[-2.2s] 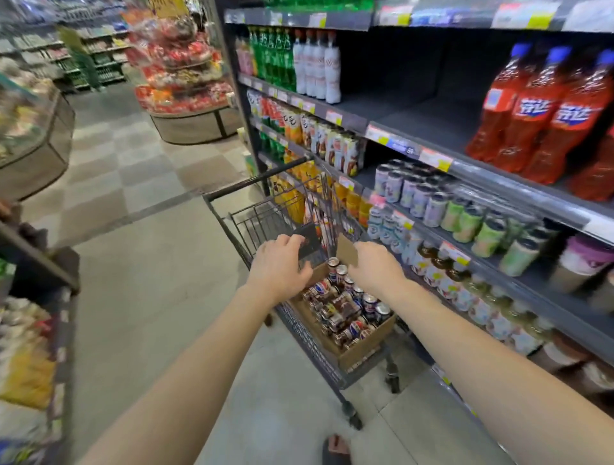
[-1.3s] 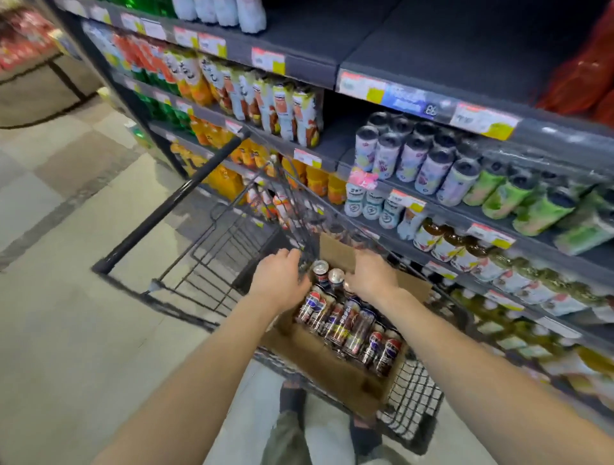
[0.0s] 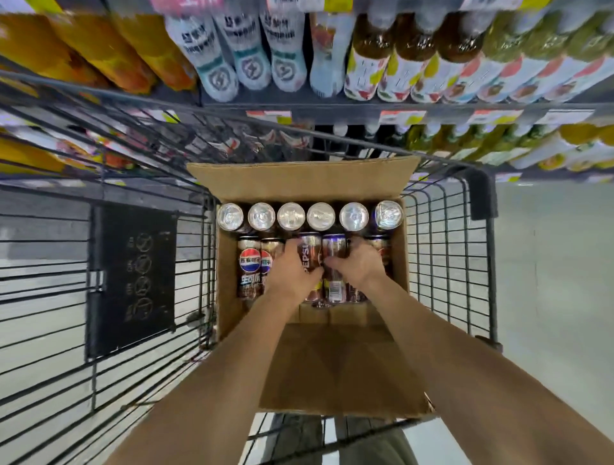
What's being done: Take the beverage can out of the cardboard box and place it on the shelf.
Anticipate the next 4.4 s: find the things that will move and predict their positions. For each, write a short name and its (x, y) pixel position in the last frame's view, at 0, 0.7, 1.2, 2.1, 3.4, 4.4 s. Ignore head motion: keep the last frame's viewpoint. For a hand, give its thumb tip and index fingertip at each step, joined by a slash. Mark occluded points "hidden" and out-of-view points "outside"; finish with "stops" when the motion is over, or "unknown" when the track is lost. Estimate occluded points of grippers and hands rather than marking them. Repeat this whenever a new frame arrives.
brown Pepsi can with blue rim: (310, 266) (307, 274) (312, 286) (241, 450) hidden hidden
brown Pepsi can with blue rim: (335, 268) (332, 275) (339, 281) outside hidden hidden
left hand: (322, 270)/(301, 244) (317, 281)/(303, 259) (329, 284)/(302, 256) (316, 343)/(223, 218) unknown
right hand: (323, 260)/(345, 250) (314, 264)/(331, 263) (326, 275)/(339, 258) (395, 383)/(443, 268) unknown

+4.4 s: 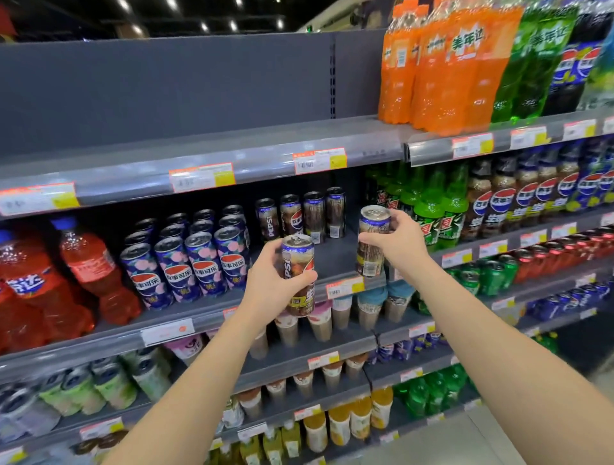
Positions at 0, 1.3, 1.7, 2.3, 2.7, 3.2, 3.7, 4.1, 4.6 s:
brown Pepsi can with blue rim: (299, 274) (336, 229) (363, 224) (386, 213) (383, 206) (378, 201) stops
brown Pepsi can with blue rim: (372, 241) (360, 208) (369, 201) stops
left hand: (315, 276)/(292, 243) (340, 233)/(311, 212) (366, 227)/(346, 209) (343, 226)/(328, 214) (339, 234)/(326, 223) (337, 235)/(324, 223) stops
right hand: (358, 236)/(377, 216) (351, 215)/(367, 194) (360, 239)/(361, 213) (371, 230)/(386, 214) (370, 223)/(387, 212) (370, 217)/(384, 209) (370, 216)/(383, 212) (366, 222)/(380, 215) (356, 224)/(380, 213)

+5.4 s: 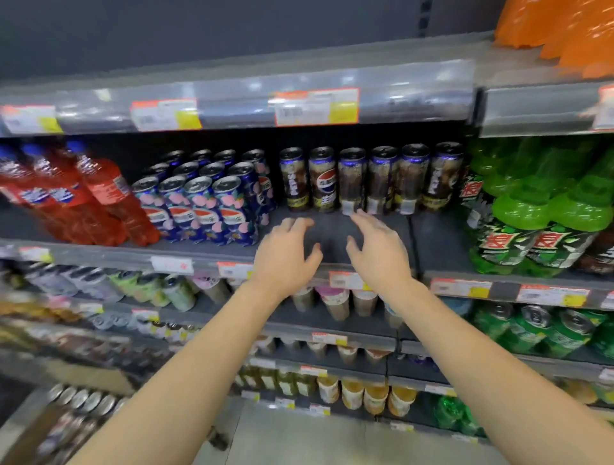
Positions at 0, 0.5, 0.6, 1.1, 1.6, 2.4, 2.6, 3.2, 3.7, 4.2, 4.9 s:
brown Pepsi can with black rim: hidden hidden hidden (64, 398) (64, 398) (64, 398) (64, 398) (65, 396) (26, 387) outside outside
brown Pepsi can with blue rim: hidden hidden hidden (75, 400) (75, 400) (75, 400) (75, 400) (75, 397) (41, 391) outside outside
left hand: (317, 244)/(309, 222) (95, 355)/(85, 327) (21, 398)/(12, 367) outside outside outside outside (58, 408)/(64, 384) (26, 395)/(25, 379) outside outside
right hand: (351, 237)/(354, 212) (144, 336)/(136, 309) (86, 369)/(78, 342) outside outside outside/(24, 375) (12, 400)/(28, 391) (56, 412)/(84, 390) (25, 400)/(50, 380) outside outside

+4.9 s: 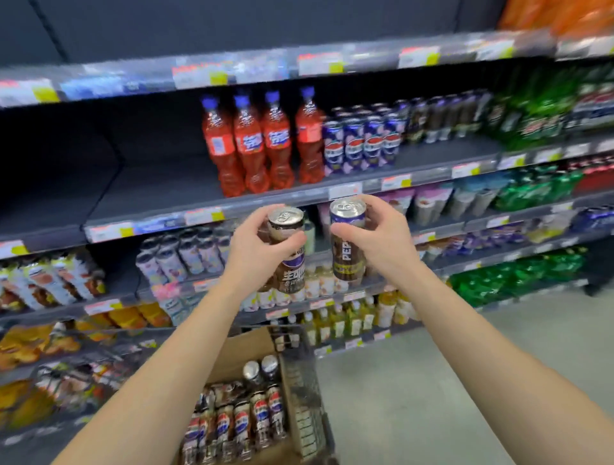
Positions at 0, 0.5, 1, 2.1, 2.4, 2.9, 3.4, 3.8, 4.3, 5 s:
brown Pepsi can with black rim: (288, 249) (432, 201) (436, 154) (423, 136) (423, 134) (423, 135) (444, 124) (434, 128) (429, 127) (427, 126)
brown Pepsi can with blue rim: (348, 240) (487, 192) (466, 147) (408, 134) (406, 131) stops
left hand: (302, 236)/(290, 212) (455, 184)/(429, 154) (455, 138)/(431, 122) (430, 123)/(411, 111) (430, 121)/(412, 107) (431, 120)/(411, 108) (456, 110)/(432, 96) (441, 122)/(432, 103) (432, 127)/(424, 109) (435, 142)/(425, 128)
right hand: (334, 229)/(343, 207) (484, 170)/(492, 150) (461, 131)/(462, 119) (408, 133)/(411, 123) (406, 130)/(407, 118) (410, 131)/(413, 121) (441, 125)/(440, 114) (429, 130)/(433, 118) (425, 128)/(428, 117) (442, 149)/(437, 137)

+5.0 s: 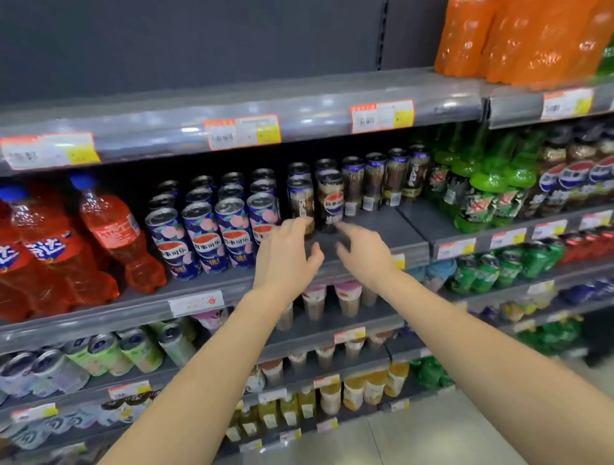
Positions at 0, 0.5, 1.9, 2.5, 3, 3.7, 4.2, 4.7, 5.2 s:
left hand: (316, 242)/(307, 217) (247, 359)/(235, 324) outside outside outside outside outside outside outside
right hand: (340, 244)/(338, 222) (296, 346)/(289, 316) outside outside outside outside outside outside outside

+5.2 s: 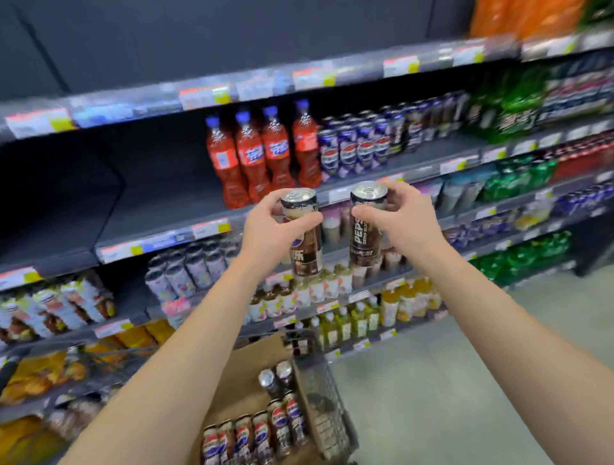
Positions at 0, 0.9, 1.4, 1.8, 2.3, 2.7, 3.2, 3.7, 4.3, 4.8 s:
brown Pepsi can with black rim: (302, 232) (448, 154) (430, 126) (432, 126) (442, 121) (442, 120) (462, 115) (453, 122) (446, 121) (454, 115)
brown Pepsi can with black rim: (366, 224) (496, 142) (454, 123) (436, 127) (427, 130) (424, 129) (430, 126) (435, 122) stops
left hand: (319, 216)/(303, 196) (468, 133)/(436, 116) (442, 115)/(420, 104) (440, 114)/(418, 105) (451, 108)/(421, 103) (447, 109)/(425, 100) (468, 108)/(446, 97) (441, 122)/(428, 108) (436, 131)/(422, 120) (414, 160)/(398, 151)
right hand: (351, 209)/(366, 188) (491, 123)/(505, 108) (450, 110)/(455, 98) (434, 120)/(435, 111) (427, 126)/(428, 110) (426, 130)/(430, 112) (458, 116)/(454, 101) (446, 125)/(449, 112) (442, 126)/(446, 116) (427, 160)/(414, 148)

